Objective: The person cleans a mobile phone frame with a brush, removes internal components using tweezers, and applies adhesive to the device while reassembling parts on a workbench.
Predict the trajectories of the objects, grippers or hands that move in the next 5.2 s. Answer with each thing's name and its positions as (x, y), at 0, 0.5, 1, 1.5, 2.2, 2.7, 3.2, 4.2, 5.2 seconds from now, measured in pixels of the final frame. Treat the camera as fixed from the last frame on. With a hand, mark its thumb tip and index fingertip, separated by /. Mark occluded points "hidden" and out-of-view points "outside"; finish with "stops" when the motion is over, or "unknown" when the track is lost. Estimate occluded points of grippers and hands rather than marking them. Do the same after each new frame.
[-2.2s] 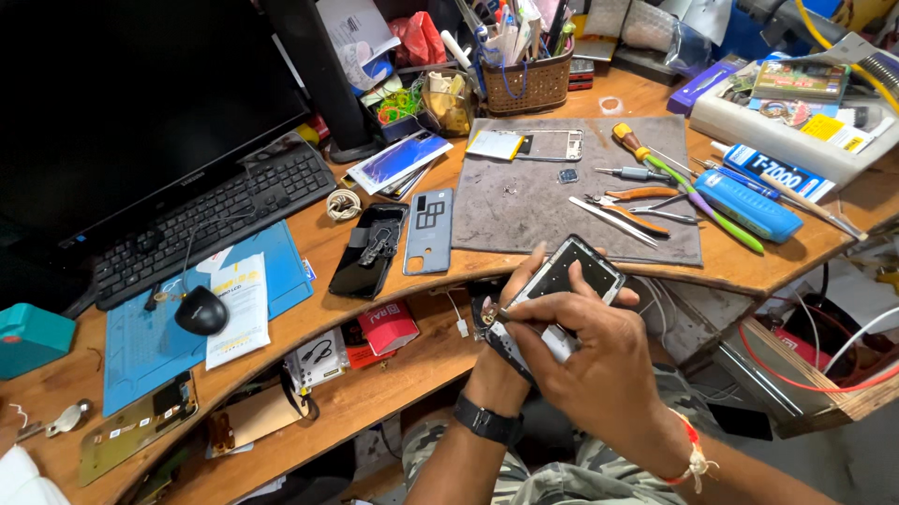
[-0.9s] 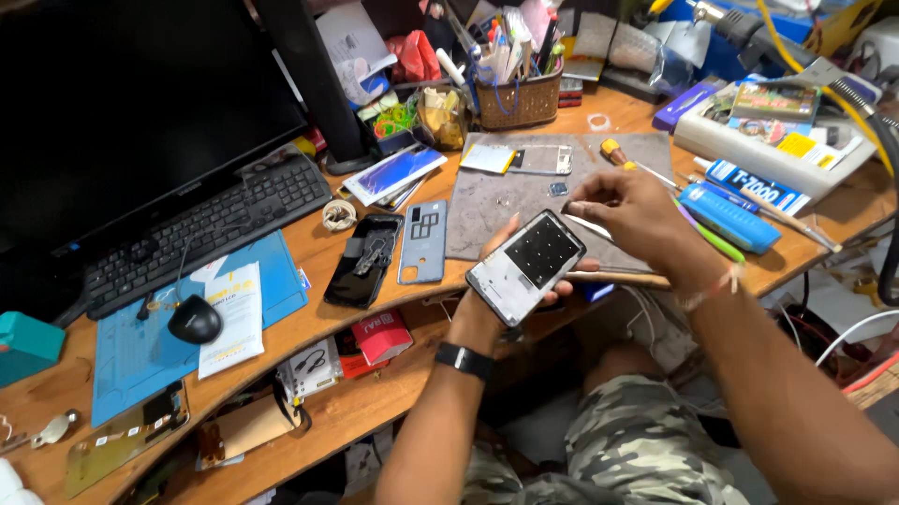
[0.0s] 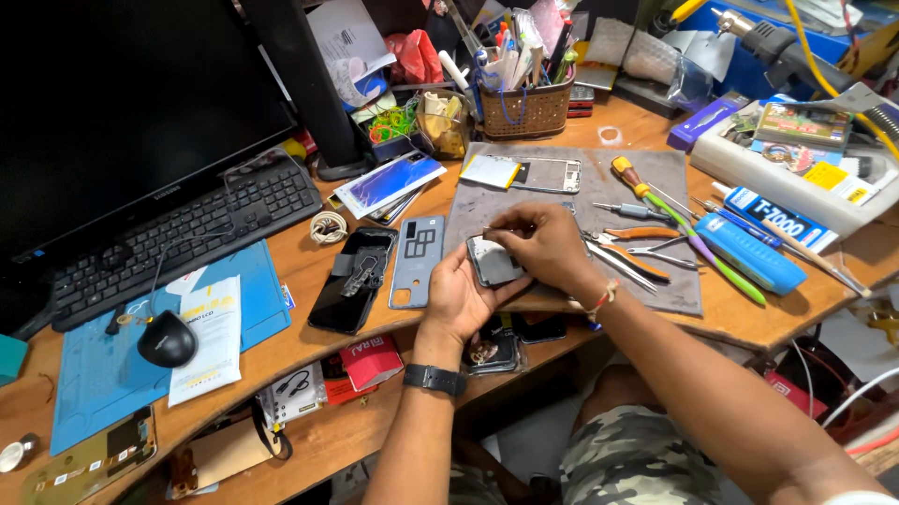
phone frame with black panel: (503, 258) (530, 249) (529, 251) (528, 251) (527, 245) (528, 254) (524, 254) (529, 247) (509, 263)
small metal scraper blade: (487, 234) (472, 238) (471, 238) (470, 244) (472, 241) (474, 239) (471, 238) hidden hidden
left hand: (465, 242)/(503, 232) (463, 245)/(497, 229) (463, 246)/(496, 230) (462, 245)/(491, 226) (460, 245)/(490, 225) (463, 245)/(497, 231) (463, 246)/(497, 230) (462, 243)/(488, 225) (438, 249)/(487, 232)
right hand: (492, 236)/(493, 231) (482, 241)/(482, 229) (481, 243)/(479, 230) (481, 254)/(478, 244) (497, 291)/(491, 284) (484, 240)/(482, 231) (480, 241)/(478, 232) (491, 289)/(489, 279) (516, 247)/(499, 223)

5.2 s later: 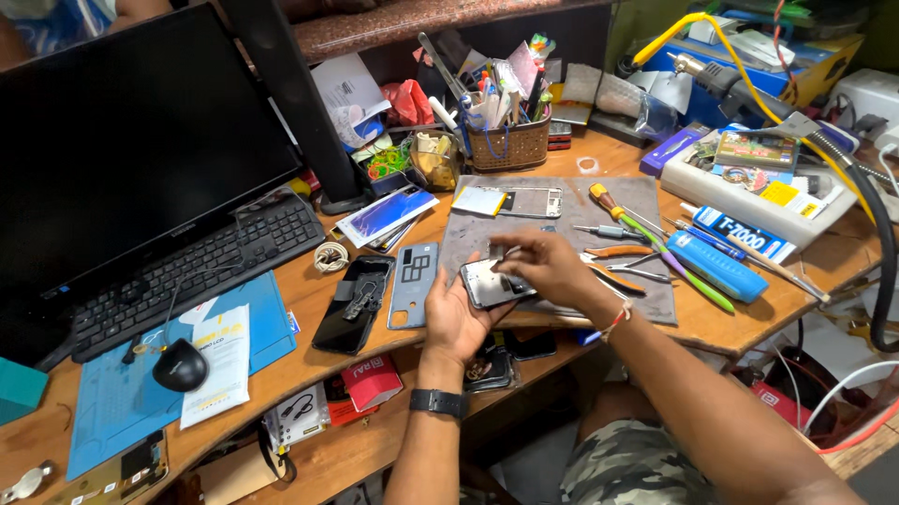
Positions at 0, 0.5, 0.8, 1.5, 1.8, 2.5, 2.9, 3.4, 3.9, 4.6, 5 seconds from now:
phone frame with black panel: (503, 279) (521, 274) (521, 274) (539, 266) (543, 264) (545, 264) (544, 264) (542, 263) (536, 258) (541, 255) (509, 269)
left hand: (438, 267)/(482, 251) (455, 272)/(481, 249) (461, 272)/(492, 254) stops
right hand: (508, 263)/(492, 242) (481, 266)/(481, 256) (476, 269)/(477, 259) (471, 274)/(471, 266) (476, 266)/(476, 261) (482, 270)/(477, 263) (475, 268)/(476, 261) (476, 272)/(471, 266) (493, 290)/(490, 285) (484, 281)/(481, 274) (521, 267)/(519, 258)

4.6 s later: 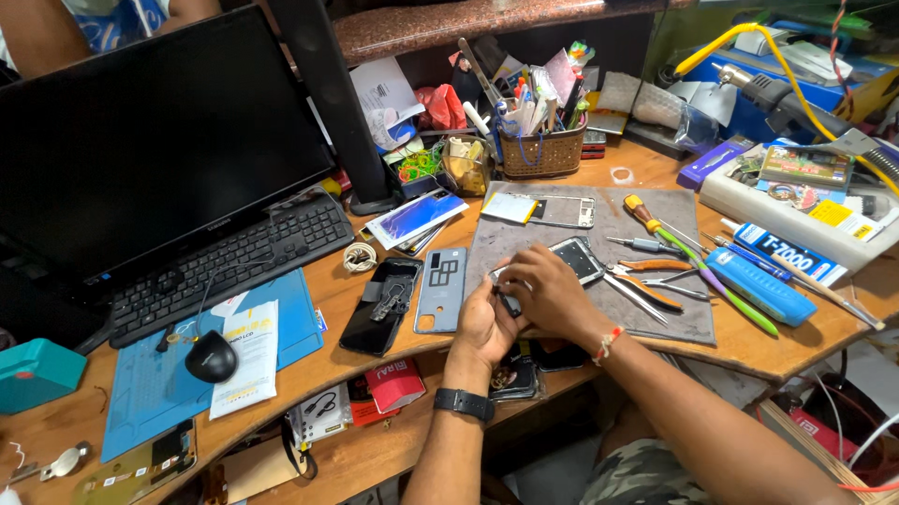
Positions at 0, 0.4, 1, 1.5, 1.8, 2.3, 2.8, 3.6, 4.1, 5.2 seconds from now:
phone frame with black panel: (565, 264) (532, 277) (545, 262) (534, 273) (528, 279) (516, 276) (521, 279) (516, 279) (525, 279) (527, 287)
small metal scraper blade: hidden hidden hidden hidden (542, 223) (523, 226) (504, 229) (502, 228) hidden (501, 231)
left hand: (484, 273)/(511, 258) (482, 272)/(509, 258) (509, 254)/(520, 239) (473, 243)/(522, 229) (454, 255)/(506, 236) (459, 251)/(502, 229) (463, 254)/(501, 229) (465, 255)/(500, 232) (467, 253)/(503, 234) (485, 245)/(522, 231)
right hand: (507, 289)/(505, 282) (546, 275)/(544, 267) (543, 257)/(546, 254) (528, 265)/(529, 268) (554, 230)/(550, 227) (513, 235)/(514, 227) (508, 227)/(509, 219) (506, 230)/(505, 221) (489, 245)/(488, 238) (509, 233)/(509, 226)

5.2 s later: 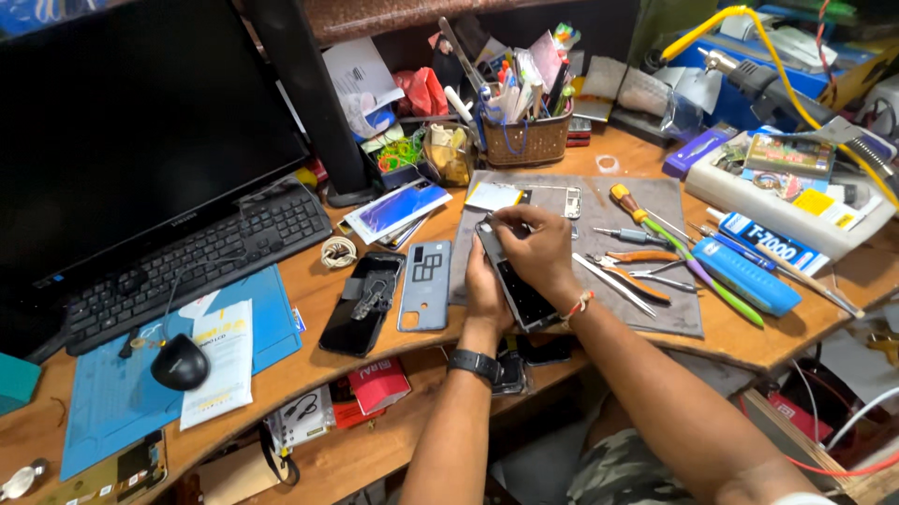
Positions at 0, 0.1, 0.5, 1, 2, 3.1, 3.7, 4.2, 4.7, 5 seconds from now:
small metal scraper blade: (490, 220) (489, 219) hidden hidden (490, 225) (490, 228) (508, 212) (507, 212) (500, 232) (492, 272)
left hand: (473, 235)/(511, 220) (473, 236)/(508, 220) (473, 238)/(504, 224) (474, 238)/(510, 224) (478, 240)/(511, 226) (482, 237)/(518, 228) (488, 230)/(530, 235) (490, 230)/(532, 236) (488, 226)/(528, 230) (482, 223)/(521, 224)
right hand: (499, 222)/(498, 215) (498, 222)/(497, 213) (485, 233)/(486, 224) (485, 235)/(487, 226) (498, 228)/(499, 222) (506, 231)/(504, 227) (517, 217)/(517, 209) (516, 217)/(515, 207) (509, 236)/(508, 230) (503, 276)/(503, 272)

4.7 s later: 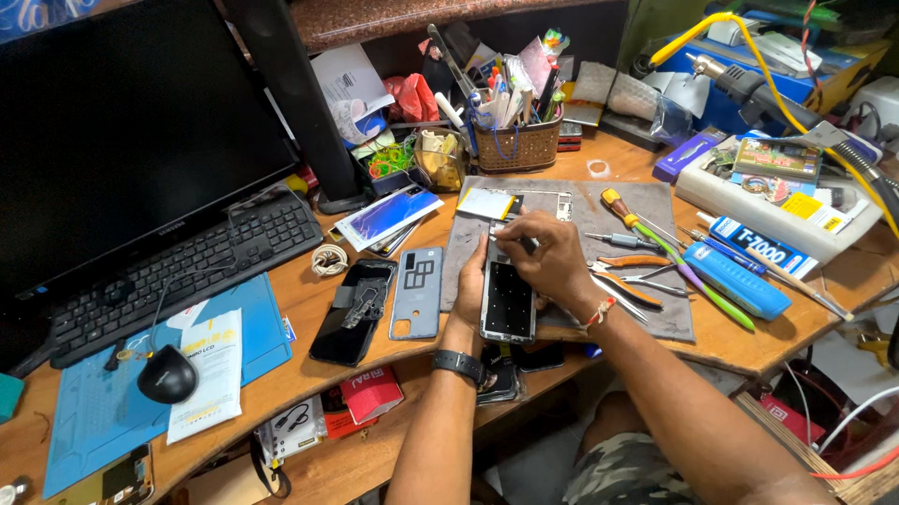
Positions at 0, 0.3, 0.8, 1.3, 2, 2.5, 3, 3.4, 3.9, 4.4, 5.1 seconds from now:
small metal scraper blade: (493, 237) (485, 278) (507, 220) (503, 218) (478, 323) (507, 222) (508, 225) (508, 227) (470, 316) (505, 218) (506, 217)
right hand: (502, 241)/(501, 235) (496, 283)/(497, 278) (516, 227)/(513, 217) (513, 223)/(509, 213) (490, 324)/(486, 318) (513, 227)/(511, 219) (494, 286)/(488, 277) (518, 231)/(515, 223) (485, 322)/(482, 316) (514, 222)/(511, 216) (516, 221)/(512, 213)

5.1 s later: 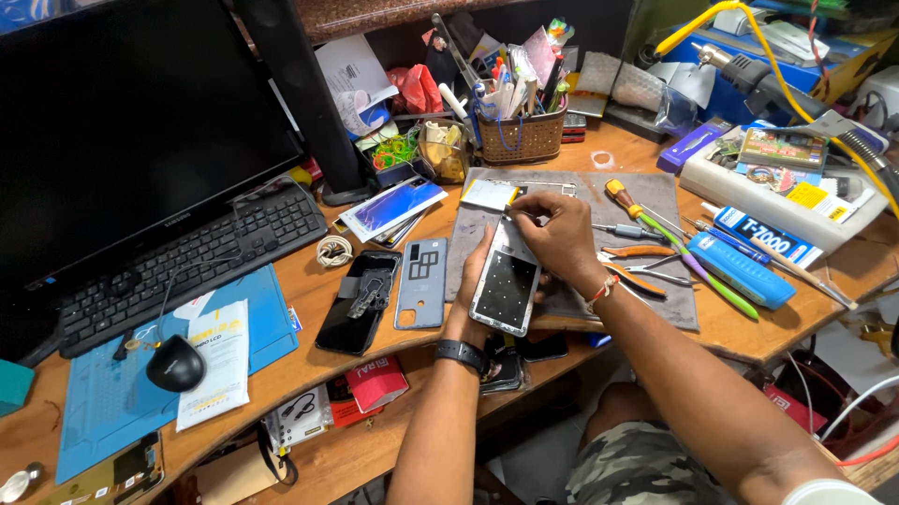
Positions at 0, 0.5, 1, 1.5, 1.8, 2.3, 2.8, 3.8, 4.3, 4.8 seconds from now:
phone frame with black panel: (507, 276) (506, 277) (510, 274) (511, 274) (510, 267) (511, 272) (517, 261) (512, 278) (509, 283) (485, 266)
small metal scraper blade: (508, 210) (501, 217) (474, 317) (545, 306) (584, 300) stops
green and purple toothbrush: (694, 264) (694, 264) (694, 264) (694, 264) (694, 264) (689, 264) (698, 238) (557, 288) (568, 233) (599, 240)
left hand: (486, 225)/(533, 234) (487, 227)/(531, 237) (489, 231)/(535, 233) (487, 230)/(529, 240) (472, 223)/(531, 235) (466, 232)/(523, 238) (467, 226)/(530, 222) (465, 235)/(527, 240) (465, 232)/(527, 235) (429, 236)/(494, 228)
right hand: (519, 214)/(514, 206) (509, 219)/(505, 213) (488, 317)/(485, 311) (541, 297)/(537, 289) (598, 293)/(596, 279) (703, 284)/(710, 280) (693, 256)/(695, 230) (594, 306)/(561, 273) (601, 272)/(571, 254) (602, 274)/(586, 248)

